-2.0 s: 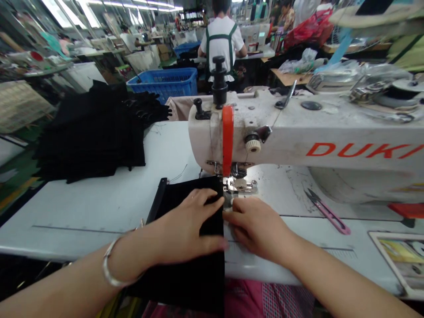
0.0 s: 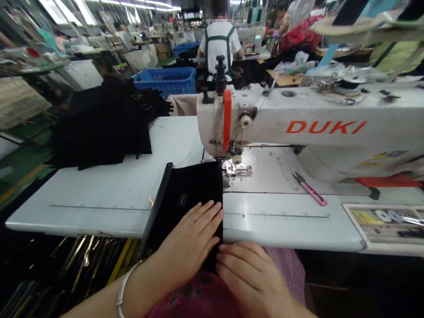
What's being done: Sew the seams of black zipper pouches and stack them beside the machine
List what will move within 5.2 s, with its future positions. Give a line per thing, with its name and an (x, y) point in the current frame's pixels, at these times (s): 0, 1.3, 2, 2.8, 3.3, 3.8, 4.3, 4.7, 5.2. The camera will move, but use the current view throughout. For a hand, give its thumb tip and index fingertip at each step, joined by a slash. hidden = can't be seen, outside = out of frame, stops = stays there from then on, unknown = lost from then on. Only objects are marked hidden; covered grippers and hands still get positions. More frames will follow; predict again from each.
black zipper pouch: (187, 210) (193, 170) (194, 154) (192, 142) (186, 169) (179, 203) (181, 198) stops
left hand: (215, 241)/(227, 222) (210, 209)/(222, 207) (211, 183)/(221, 182) (211, 167)/(220, 169) unknown
right hand: (229, 278)/(216, 270) (227, 214)/(217, 205) (228, 189)/(219, 181) (228, 185)/(219, 181) (228, 184)/(220, 182) (227, 188)/(220, 187) (233, 195)/(222, 194) (240, 219)/(232, 224) (236, 213)/(222, 206)

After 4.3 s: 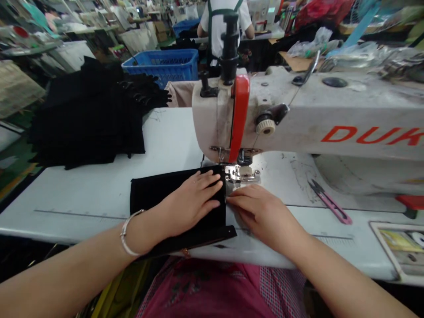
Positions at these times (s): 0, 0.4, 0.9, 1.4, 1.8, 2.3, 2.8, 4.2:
black zipper pouch: (178, 208) (179, 209) (178, 205) (185, 178) (185, 164) (186, 151) (184, 159) (182, 156)
left hand: (219, 206)/(227, 190) (218, 246)/(225, 223) (220, 243)/(228, 225) (219, 212)/(225, 200) (220, 193)/(225, 183) (214, 181)/(219, 180) (220, 183)/(222, 186) (219, 174)/(222, 176)
right hand: (238, 207)/(225, 204) (245, 235)/(235, 242) (241, 229)/(224, 220) (240, 206)/(225, 201) (239, 194)/(227, 184) (242, 180)/(244, 183) (232, 191)/(228, 190) (235, 180)/(231, 179)

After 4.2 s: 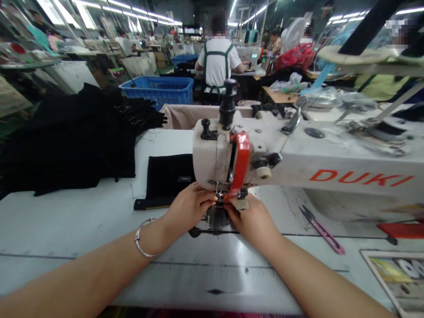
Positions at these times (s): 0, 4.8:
right hand: (229, 206)/(224, 205) (4, 305)/(62, 211)

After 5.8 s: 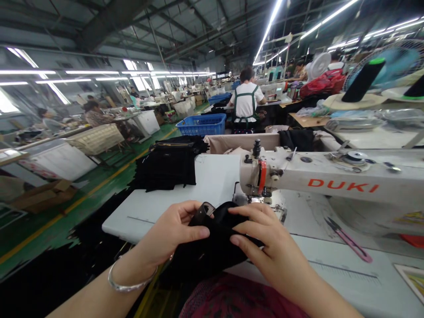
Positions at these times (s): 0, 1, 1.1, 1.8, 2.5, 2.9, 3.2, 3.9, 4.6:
black zipper pouch: (212, 246) (214, 240) (215, 242) (222, 242) (223, 245) (222, 247) (222, 247) (223, 252) (212, 243)
left hand: (211, 233)/(212, 216) (213, 218)/(210, 205) (219, 220)/(216, 208) (214, 217)/(215, 204) (220, 219)/(223, 209) (219, 218)/(221, 210) (219, 218)/(221, 207) (225, 218)/(222, 202) (223, 209)/(225, 213)
right hand: (237, 235)/(232, 239) (244, 233)/(246, 226) (241, 227)/(242, 227) (247, 221)/(250, 229) (240, 225)/(243, 228) (242, 225)/(252, 230) (242, 226)/(247, 223) (237, 223)/(234, 223) (233, 231)/(235, 235)

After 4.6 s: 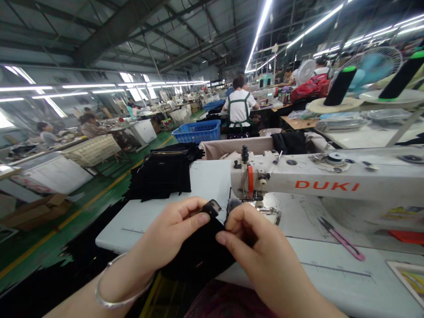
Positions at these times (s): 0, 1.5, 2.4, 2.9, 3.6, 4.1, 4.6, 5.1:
black zipper pouch: (202, 250) (217, 221) (216, 220) (218, 215) stops
left hand: (213, 215)/(216, 219) (239, 215)/(247, 210) (239, 216)/(247, 211) (229, 234)/(239, 225) (226, 230)/(235, 222) (228, 236)/(240, 229) (236, 248)/(253, 236) (241, 246)/(253, 235)
right hand: (224, 236)/(225, 240) (252, 226)/(242, 219) (251, 229)/(241, 220) (265, 218)/(266, 216) (250, 250)/(244, 252) (250, 263)/(249, 264) (254, 256)/(249, 260) (253, 256)/(247, 256)

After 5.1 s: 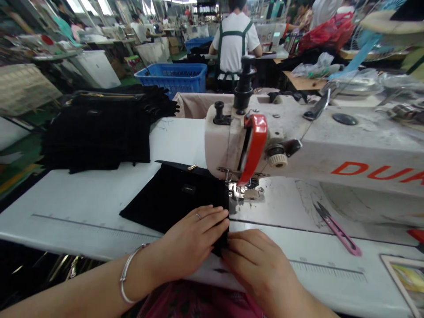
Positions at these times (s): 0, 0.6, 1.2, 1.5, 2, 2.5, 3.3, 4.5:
black zipper pouch: (182, 200) (185, 191) (186, 192) (187, 191) (186, 193) (186, 193) (186, 188) (185, 158)
left hand: (213, 240)/(232, 225) (211, 242)/(226, 240) (210, 226)/(218, 225) (207, 229)/(218, 228) (215, 242)/(229, 239) (218, 245)/(231, 243) (217, 238)/(225, 240) (220, 183)/(223, 181)
right hand: (228, 260)/(220, 258) (234, 256)/(224, 252) (233, 246)/(227, 241) (230, 245)/(224, 244) (233, 258)/(225, 251) (234, 255)/(227, 252) (233, 254)/(223, 244) (233, 208)/(228, 195)

